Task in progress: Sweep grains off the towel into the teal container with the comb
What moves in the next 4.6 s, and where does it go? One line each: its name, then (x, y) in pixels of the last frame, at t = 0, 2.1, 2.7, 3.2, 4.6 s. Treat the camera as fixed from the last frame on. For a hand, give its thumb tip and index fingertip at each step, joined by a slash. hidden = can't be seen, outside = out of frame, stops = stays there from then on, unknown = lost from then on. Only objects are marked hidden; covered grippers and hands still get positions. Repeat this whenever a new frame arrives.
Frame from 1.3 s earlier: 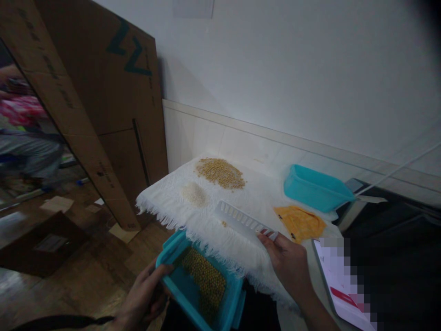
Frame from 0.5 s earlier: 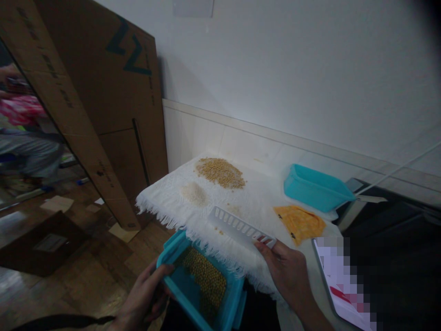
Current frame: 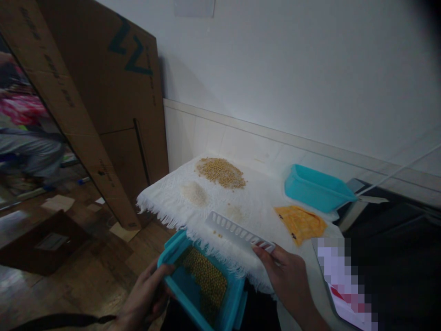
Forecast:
white plastic comb: (238, 234) (237, 226) (261, 222) (249, 210) (227, 197)
left hand: (176, 262)/(173, 272) (173, 258)/(170, 269) (171, 258)/(168, 269) (171, 259)/(168, 271) (167, 256)/(169, 266)
right hand: (256, 246)/(250, 251) (256, 236)/(250, 236) (275, 231)/(272, 240) (258, 227)/(258, 227) (240, 197)/(239, 199)

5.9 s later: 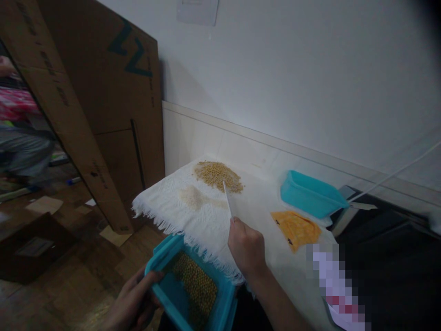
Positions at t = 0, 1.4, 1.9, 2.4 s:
white plastic comb: (229, 202) (204, 197) (197, 193) (208, 174)
left hand: (163, 265)/(161, 280) (160, 267)/(160, 276) (161, 265)/(165, 271) (162, 265)/(165, 270)
right hand: (237, 222)/(232, 223) (213, 203)/(213, 206) (206, 193)/(209, 194) (213, 178)/(215, 180)

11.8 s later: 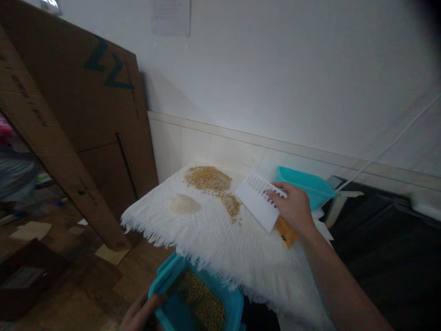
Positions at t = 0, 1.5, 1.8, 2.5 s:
white plastic comb: (260, 199) (240, 210) (239, 212) (234, 218)
right hand: (268, 191)/(267, 186) (248, 215)/(244, 213) (246, 217)/(242, 214) (243, 223)/(237, 218)

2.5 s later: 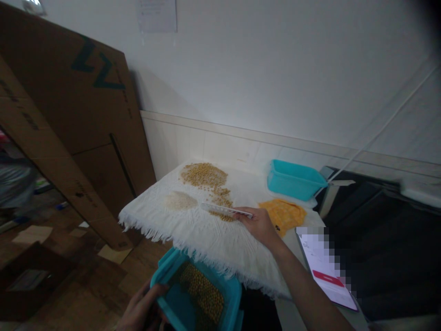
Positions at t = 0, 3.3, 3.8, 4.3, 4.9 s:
white plastic comb: (227, 211) (232, 214) (228, 215) (263, 239) (266, 262)
right hand: (235, 214)/(230, 210) (239, 216)/(236, 215) (237, 215)/(234, 215) (272, 248)/(265, 243) (278, 275)/(265, 271)

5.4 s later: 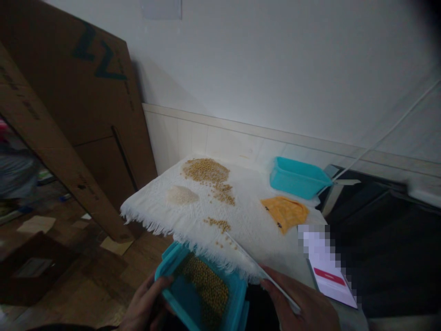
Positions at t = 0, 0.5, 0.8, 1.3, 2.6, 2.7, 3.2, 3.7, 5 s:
teal container with soybeans: (202, 286) (201, 285) (199, 285) (199, 285) (196, 284) (196, 284) (195, 283) (194, 283) (191, 282)
white plastic comb: (258, 269) (258, 276) (262, 251) (259, 261) (254, 265) (258, 256) (254, 257) (249, 268) (248, 245)
left hand: (174, 274)/(171, 285) (173, 273)/(171, 284) (172, 272)/(169, 283) (171, 271)/(169, 284) (168, 269)/(165, 282) (168, 269)/(165, 282) (165, 269)/(164, 285) (166, 268)/(165, 281) (164, 267)/(161, 279)
right hand: (269, 286)/(252, 276) (267, 281)/(251, 271) (270, 263)/(260, 259) (270, 276)/(257, 272) (259, 280)/(248, 273) (264, 273)/(252, 269) (263, 273)/(253, 264) (256, 280)/(244, 271) (252, 254)/(248, 249)

